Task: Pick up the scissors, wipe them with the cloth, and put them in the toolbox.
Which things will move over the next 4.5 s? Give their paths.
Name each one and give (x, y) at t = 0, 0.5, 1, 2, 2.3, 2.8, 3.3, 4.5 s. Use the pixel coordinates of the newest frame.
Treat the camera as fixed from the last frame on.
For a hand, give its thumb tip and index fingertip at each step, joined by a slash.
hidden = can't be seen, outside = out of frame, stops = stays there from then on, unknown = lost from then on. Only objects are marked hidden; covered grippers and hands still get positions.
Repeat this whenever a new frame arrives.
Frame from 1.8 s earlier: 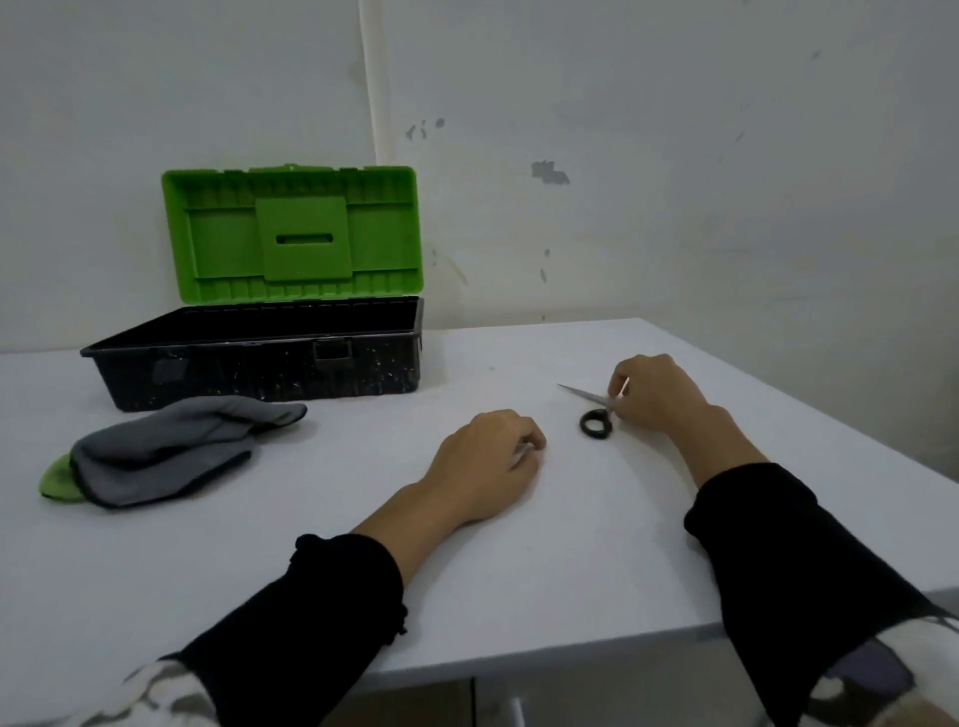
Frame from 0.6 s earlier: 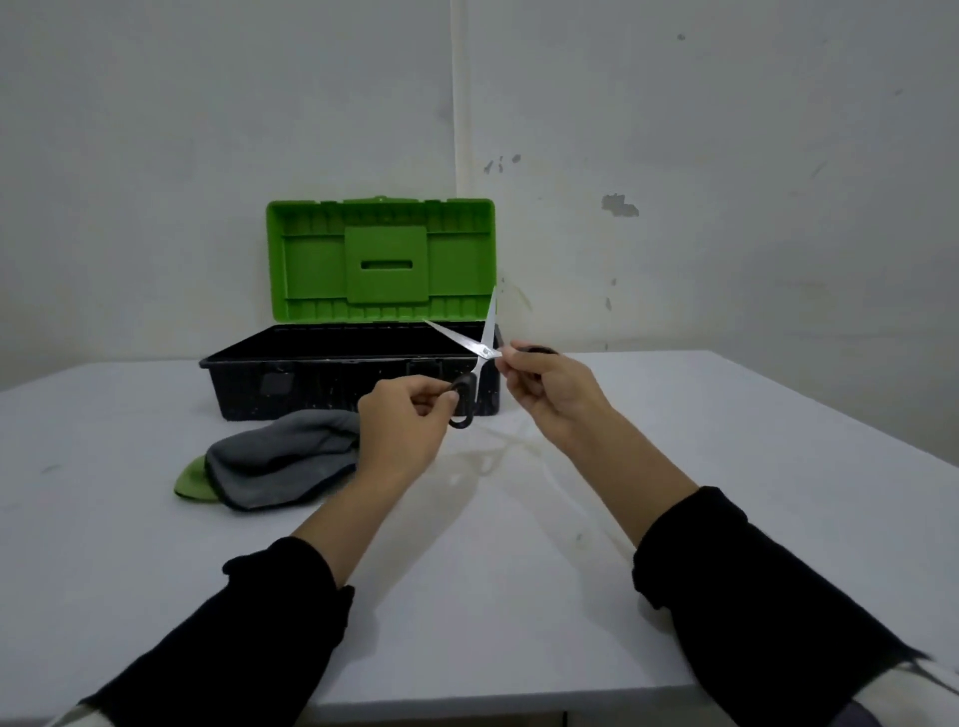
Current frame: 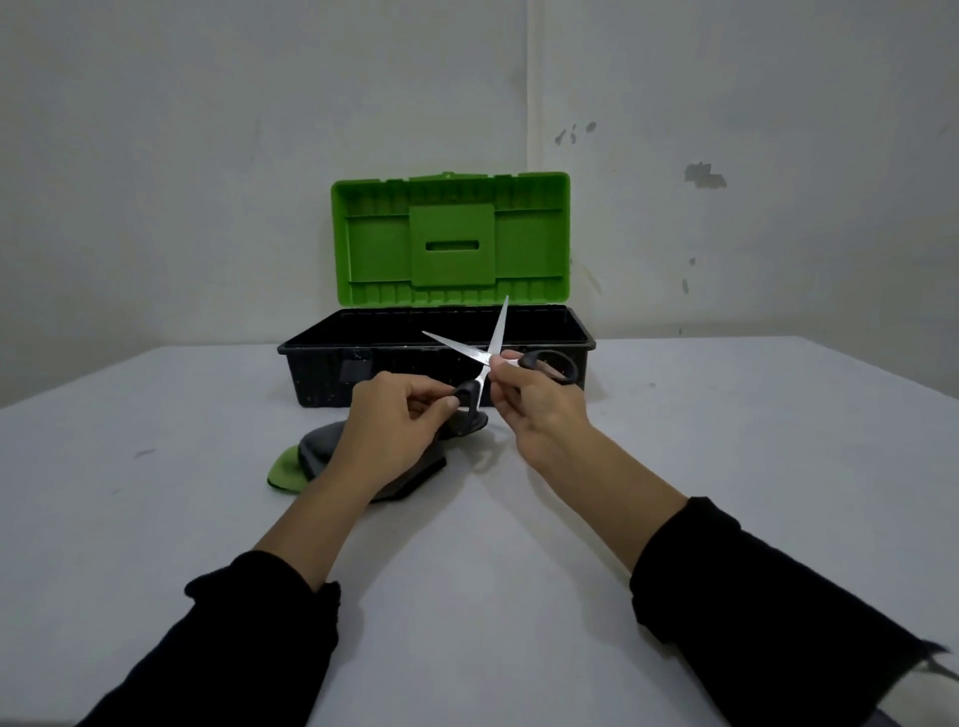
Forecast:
black-handled scissors: (491, 361) (515, 355) (511, 370) (493, 373) (507, 372) (492, 375) (503, 367) (489, 396)
grey and green cloth: (352, 457) (392, 451) (412, 446) (429, 452) (430, 466) (426, 460) (426, 456) (411, 456)
left hand: (452, 393)/(456, 382) (424, 374)/(418, 374) (441, 360)/(465, 375) (474, 385)/(471, 364) (467, 383)/(481, 372) (468, 381)/(461, 375) (445, 376)/(452, 384) (461, 401)/(467, 386)
right hand: (484, 361)/(498, 358) (510, 352)/(523, 343) (508, 369)/(511, 356) (489, 358)/(489, 358) (505, 353)/(505, 350) (488, 359)/(487, 357) (506, 347)/(499, 348) (475, 372)/(490, 382)

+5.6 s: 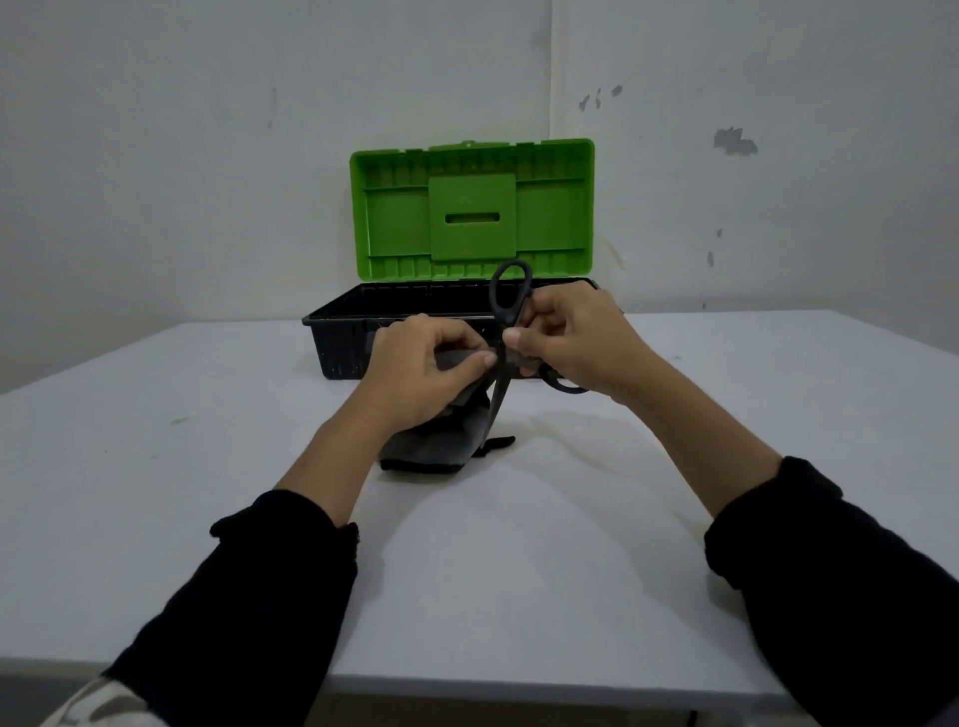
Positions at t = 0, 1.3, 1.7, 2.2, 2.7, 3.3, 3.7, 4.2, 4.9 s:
black-handled scissors: (509, 360) (513, 347) (498, 350) (492, 351) (510, 327) (515, 370) (498, 356) (511, 347) (525, 326)
grey and green cloth: (445, 426) (432, 399) (441, 416) (437, 415) (439, 410) (435, 412) (446, 421) (459, 427) (446, 430)
left hand: (494, 352)/(494, 359) (441, 309)/(448, 308) (475, 347)/(480, 330) (477, 355)/(464, 345) (459, 342)/(461, 338) (460, 343)/(472, 338) (484, 364)/(486, 352) (492, 359)/(492, 362) (462, 361)/(463, 379)
right hand: (506, 333)/(513, 339) (508, 339)/(521, 344) (494, 338)/(499, 341) (489, 338)/(492, 346) (512, 308)/(513, 322) (497, 347)/(513, 364) (485, 331)/(504, 355) (503, 340)/(520, 354) (542, 302)/(567, 311)

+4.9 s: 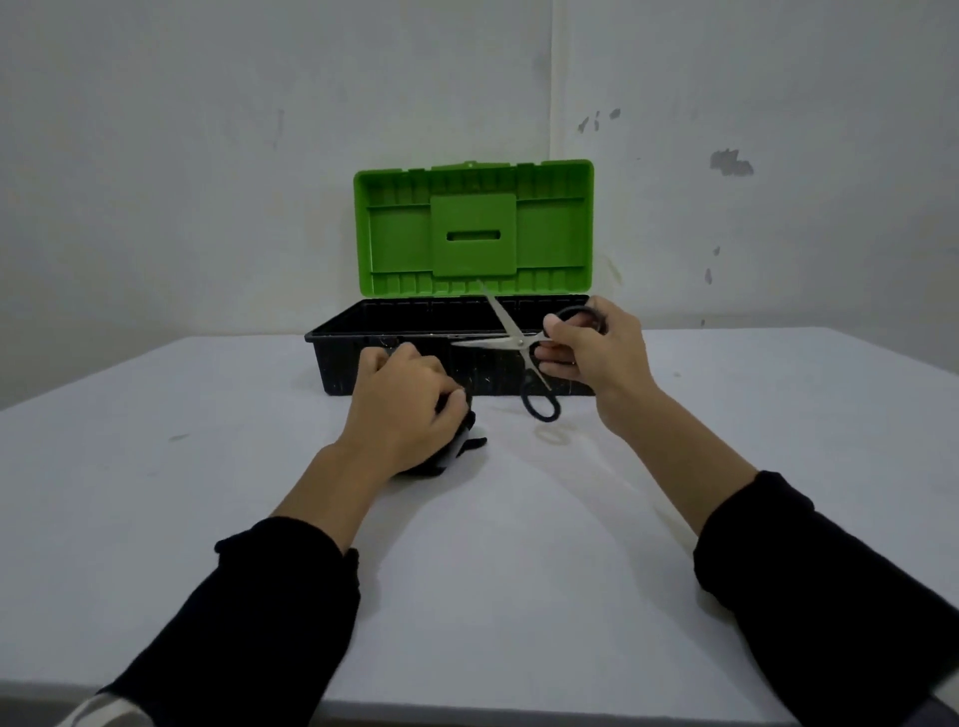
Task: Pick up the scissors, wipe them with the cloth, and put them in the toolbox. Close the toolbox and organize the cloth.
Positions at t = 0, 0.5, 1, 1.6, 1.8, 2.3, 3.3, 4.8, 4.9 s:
black-handled scissors: (526, 345) (479, 306) (461, 300) (520, 322) (537, 326) (491, 331) (396, 340) hidden hidden
grey and green cloth: (447, 447) (417, 430) stops
green toolbox lid: (474, 229) (474, 229) (474, 229) (474, 229) (474, 229) (474, 229) (472, 224) (461, 303) (461, 303)
left hand: (463, 380)/(463, 397) (482, 346)/(484, 341) (461, 332)/(470, 331) (482, 385)/(482, 394) (483, 387)/(485, 395) (434, 341)/(443, 342) (328, 311)/(338, 303) (311, 340)/(309, 327) (311, 353)/(307, 341)
right hand: (542, 321)/(567, 330) (506, 329)/(505, 354) (483, 336)/(500, 333) (549, 319)/(554, 317) (555, 332)/(552, 324) (482, 289)/(492, 303) (361, 236)/(340, 221) (367, 347)/(363, 353) (370, 405)/(403, 391)

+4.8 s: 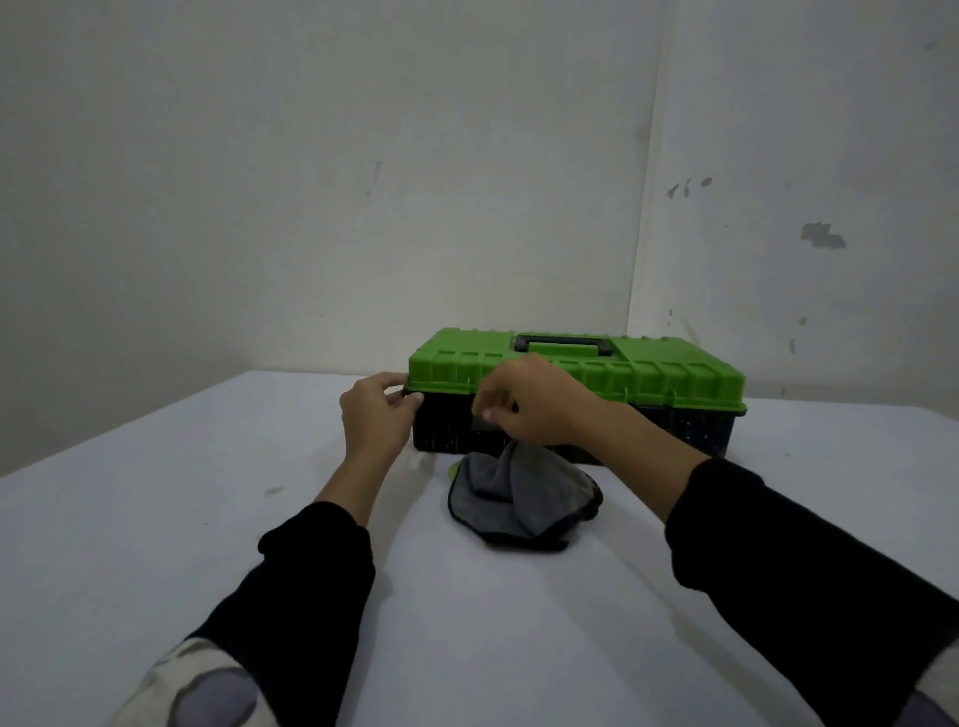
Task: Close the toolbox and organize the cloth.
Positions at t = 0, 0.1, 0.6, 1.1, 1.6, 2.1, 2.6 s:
grey and green cloth: (523, 495) (523, 495) (512, 479) (468, 468) (418, 436) (313, 411) (335, 411)
left hand: (415, 395)/(412, 380) (416, 409)/(411, 395) (471, 458)/(491, 425) (420, 432)/(455, 402) (377, 406)/(392, 384) (277, 380)/(255, 369) (294, 413)/(311, 402)
right hand: (485, 410)/(477, 415) (490, 475)/(516, 459) (536, 413)/(522, 418) (512, 434)/(508, 445) (465, 367)/(453, 362) (339, 362)/(350, 345) (361, 414)/(353, 401)

